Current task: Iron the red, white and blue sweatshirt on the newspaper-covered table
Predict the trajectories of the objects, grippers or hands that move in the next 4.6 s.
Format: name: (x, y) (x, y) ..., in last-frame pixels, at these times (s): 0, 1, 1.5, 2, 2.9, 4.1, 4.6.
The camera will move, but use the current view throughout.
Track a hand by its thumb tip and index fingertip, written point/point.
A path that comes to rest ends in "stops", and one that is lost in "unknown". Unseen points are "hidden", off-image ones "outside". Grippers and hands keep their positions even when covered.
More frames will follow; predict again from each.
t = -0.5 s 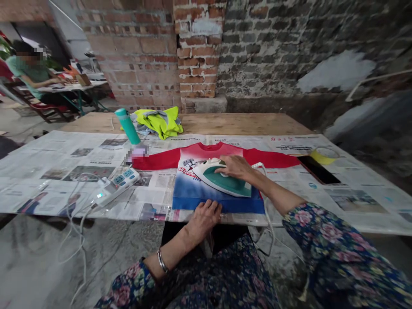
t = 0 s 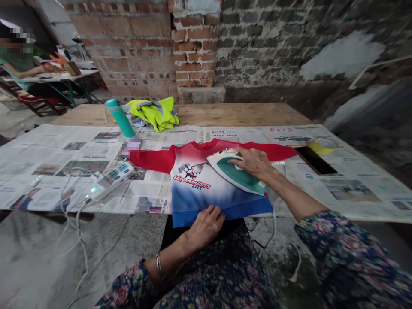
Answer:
white and teal iron: (238, 170) (271, 171) (310, 180) (306, 177) (300, 168) stops
left hand: (217, 221)/(222, 217) (198, 167)/(197, 167) (197, 166)/(195, 166) (195, 167)/(196, 166) (200, 167)/(197, 156) (188, 179)/(192, 179) (193, 158)/(193, 153)
right hand: (228, 160)/(235, 155) (260, 159)/(269, 158) (301, 165)/(312, 166) (297, 161)/(310, 162) (206, 155)/(202, 156) (207, 173)/(200, 172) (201, 164)/(200, 166)

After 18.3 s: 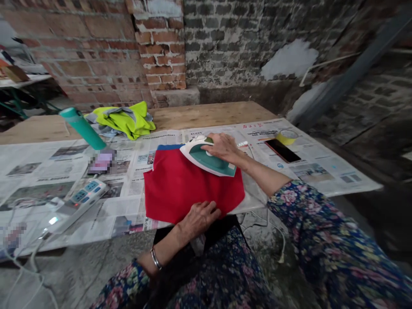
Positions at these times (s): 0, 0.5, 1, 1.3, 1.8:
white and teal iron: (209, 155) (219, 153) (180, 159) (203, 148) (214, 155)
left hand: (209, 215)/(218, 214) (197, 203)/(194, 185) (200, 206)/(195, 186) (200, 207)/(195, 186) (195, 201)/(185, 177)
right hand: (200, 146)/(204, 140) (209, 142)/(213, 138) (168, 151)/(172, 146) (193, 138)/(197, 139) (207, 146)/(210, 140)

